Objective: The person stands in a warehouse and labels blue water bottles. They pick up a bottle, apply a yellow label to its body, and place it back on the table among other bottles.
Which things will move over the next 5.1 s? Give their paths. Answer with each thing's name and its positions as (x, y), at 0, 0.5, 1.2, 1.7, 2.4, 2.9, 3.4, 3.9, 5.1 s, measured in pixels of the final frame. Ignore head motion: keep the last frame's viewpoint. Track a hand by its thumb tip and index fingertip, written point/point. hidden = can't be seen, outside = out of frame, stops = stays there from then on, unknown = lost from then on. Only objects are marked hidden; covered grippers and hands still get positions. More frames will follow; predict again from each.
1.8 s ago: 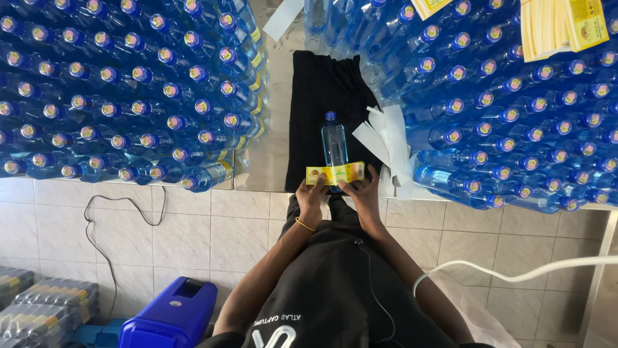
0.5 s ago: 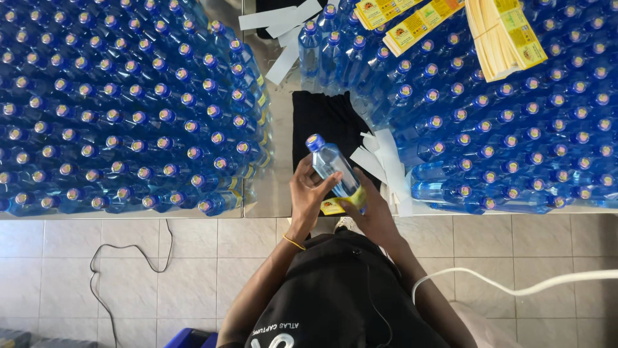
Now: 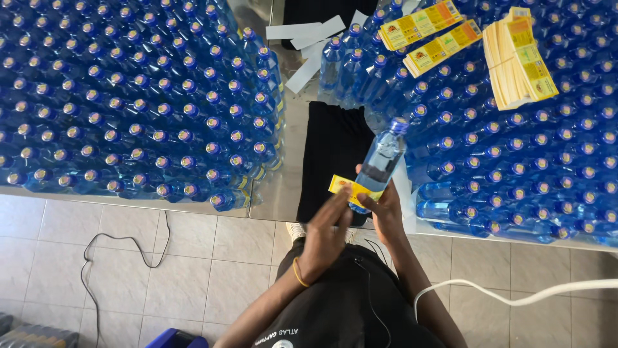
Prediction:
blue water bottle: (380, 164) (348, 179) (259, 192) (249, 190) stops
yellow label: (357, 192) (341, 205) hidden hidden hidden hidden hidden hidden hidden
small stack of yellow labels: hidden hidden (521, 61) (521, 61) (521, 61) (510, 46) (467, 131) (387, 176) (478, 192)
left hand: (350, 212)/(353, 190) (353, 217)/(325, 179) (272, 223)/(259, 212) (293, 187)/(305, 171) (405, 165)/(405, 144) (415, 191)/(416, 170) (414, 164)/(424, 148) (381, 175)/(383, 169) (348, 176)/(347, 171)
right hand: (355, 195)/(368, 166) (332, 213)/(342, 184) (259, 205)/(266, 181) (291, 208)/(297, 183) (458, 175)/(447, 161) (497, 68)/(523, 43) (480, 132)/(462, 128) (376, 198)/(375, 182) (471, 206)/(466, 193)

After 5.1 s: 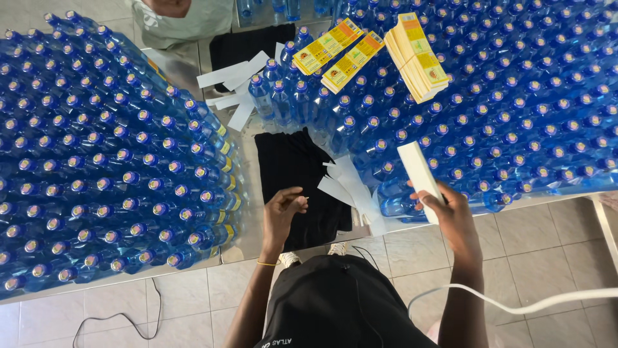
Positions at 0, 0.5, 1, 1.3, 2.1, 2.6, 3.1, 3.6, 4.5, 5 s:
small stack of yellow labels: (422, 182) (438, 144) (437, 137) (438, 142) stops
thin rubber band: (298, 200) (304, 203) (310, 206) (313, 208) (313, 220) (297, 229) hidden hidden hidden hidden
left hand: (302, 197)/(302, 192) (310, 210)/(316, 212) (314, 203)/(312, 200) (312, 206)/(311, 206) (308, 224)/(309, 235) (289, 200)/(296, 203) (286, 194)/(290, 195) (340, 235)/(343, 222) (366, 203)/(372, 189) (387, 184)/(382, 161)
right hand: (419, 196)/(414, 185) (431, 155)/(446, 138) (429, 151)/(444, 130) (333, 207)/(330, 195) (322, 215)/(320, 217) (293, 232)/(293, 227) (290, 249)/(291, 249) (335, 208)/(339, 208) (406, 189)/(405, 184) (446, 162)/(446, 156)

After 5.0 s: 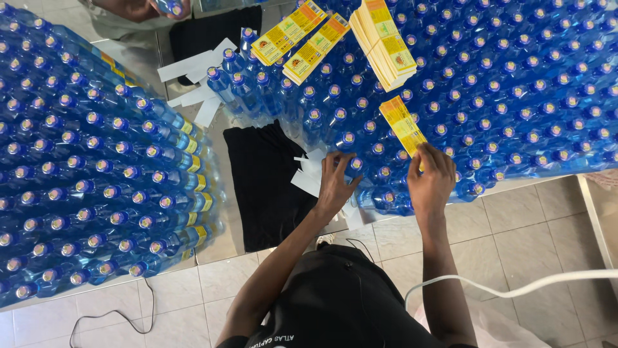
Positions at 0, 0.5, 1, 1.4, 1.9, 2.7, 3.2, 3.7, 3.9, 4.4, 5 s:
blue water bottle: (338, 172) (269, 183) (288, 210) (286, 200) stops
yellow label: (405, 127) (335, 166) (286, 191) (272, 196) (266, 193) (278, 198) (305, 182) (306, 199) (281, 202) (291, 205) (262, 197)
left hand: (361, 177)/(355, 154) (252, 168)/(238, 163) (265, 185)/(265, 178) (242, 187)/(248, 187) (260, 198)/(265, 196) (273, 196)/(275, 197) (288, 213)/(282, 198) (276, 208)/(276, 202) (274, 205)/(273, 200) (284, 203)/(285, 196) (237, 186)/(231, 174)
right hand: (418, 154)/(417, 148) (354, 195)/(351, 192) (303, 206)/(304, 199) (293, 204)/(297, 190) (265, 204)/(261, 188) (279, 208)/(277, 194) (330, 171)/(336, 165) (280, 212)/(270, 196) (277, 213)/(273, 196) (291, 197)/(289, 196) (320, 213)/(315, 207)

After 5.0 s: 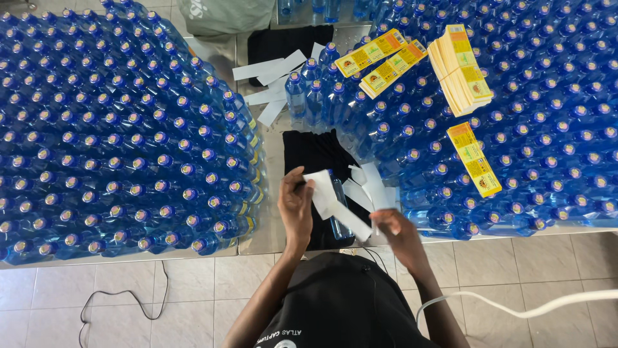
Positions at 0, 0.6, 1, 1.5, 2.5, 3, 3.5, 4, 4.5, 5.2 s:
yellow label: (328, 196) (354, 198) (360, 196) (359, 213) (466, 238) (376, 198) (330, 194) (339, 216) (336, 224) (337, 225)
white backing strip: (351, 222) (334, 230) hidden hidden (369, 182) (389, 191) stops
left hand: (307, 182)/(302, 170) (325, 198)/(321, 183) (337, 202)/(347, 189) (356, 196)/(368, 193) (366, 176)/(369, 172) (369, 225)/(365, 203) (317, 201)/(318, 198) (332, 220)/(329, 222) (332, 227)/(329, 231) (332, 228)/(329, 231)
right hand: (378, 222)/(372, 215) (379, 192)/(375, 191) (373, 197)/(371, 192) (362, 205)/(355, 201) (495, 253)/(495, 247) (388, 200)/(382, 197) (339, 225)/(334, 209) (352, 214)/(354, 214) (348, 222)/(352, 221) (349, 222)/(353, 222)

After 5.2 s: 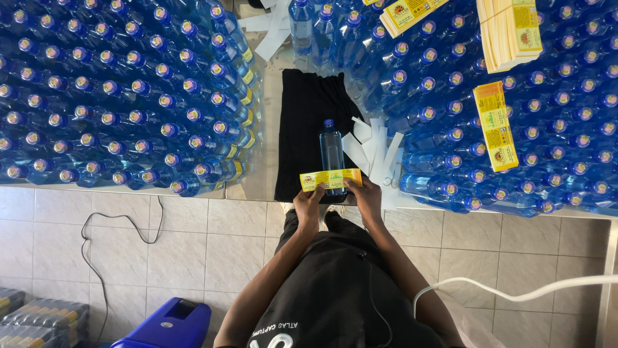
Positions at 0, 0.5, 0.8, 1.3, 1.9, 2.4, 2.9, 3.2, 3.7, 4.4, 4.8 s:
blue water bottle: (333, 159) (333, 159) (331, 155) (306, 155) (310, 154) (299, 139) (276, 164) (255, 160) (235, 156) stops
yellow label: (331, 180) (333, 177) (339, 174) (331, 169) (317, 179) (288, 163) hidden hidden hidden hidden hidden
blue water bottle: hidden hidden hidden hidden hidden hidden hidden hidden hidden (377, 89) (356, 87)
left hand: (326, 183)/(323, 185) (331, 181)/(325, 183) (318, 181)/(307, 177) (311, 150)/(285, 139) (314, 165)/(286, 131) (303, 185)/(274, 152) (281, 182)/(265, 156) (274, 198)/(261, 176) (301, 180)/(308, 174) (389, 101)/(373, 74) (374, 93)/(350, 74)
right hand: (344, 178)/(349, 178) (326, 183)/(356, 172) (337, 183)/(355, 171) (336, 187)/(374, 158) (300, 188)/(314, 157) (277, 172)/(286, 132) (269, 187)/(280, 155) (258, 167)/(257, 144) (315, 164)/(320, 145) (477, 136)/(484, 132) (497, 136)/(496, 132)

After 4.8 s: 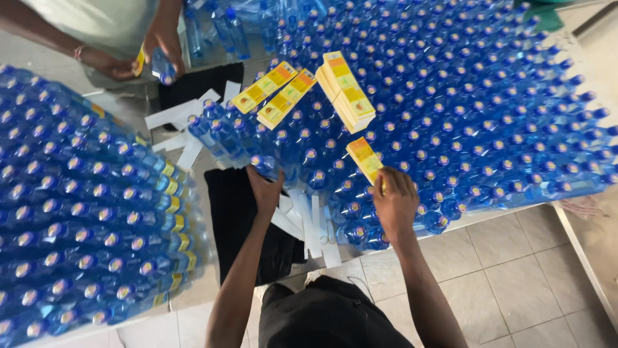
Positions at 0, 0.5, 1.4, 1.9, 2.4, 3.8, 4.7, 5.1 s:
blue water bottle: (266, 169) (252, 231) (260, 233) stops
yellow label: (368, 162) (302, 226) (261, 239) (241, 245) (246, 263) (227, 242) (229, 248) (244, 257)
left hand: (284, 169)/(260, 160) (247, 218)/(239, 212) (242, 231)/(245, 226) (233, 243)/(240, 239) (231, 246)/(239, 240) (222, 237)/(211, 217) (226, 247)/(226, 229) (227, 230)/(241, 230)
right hand: (379, 177)/(377, 175) (312, 236)/(314, 226) (279, 243)/(277, 229) (237, 252)/(235, 234) (239, 237)/(236, 232) (236, 236)/(236, 235) (230, 240)/(226, 237) (242, 249)/(240, 243)

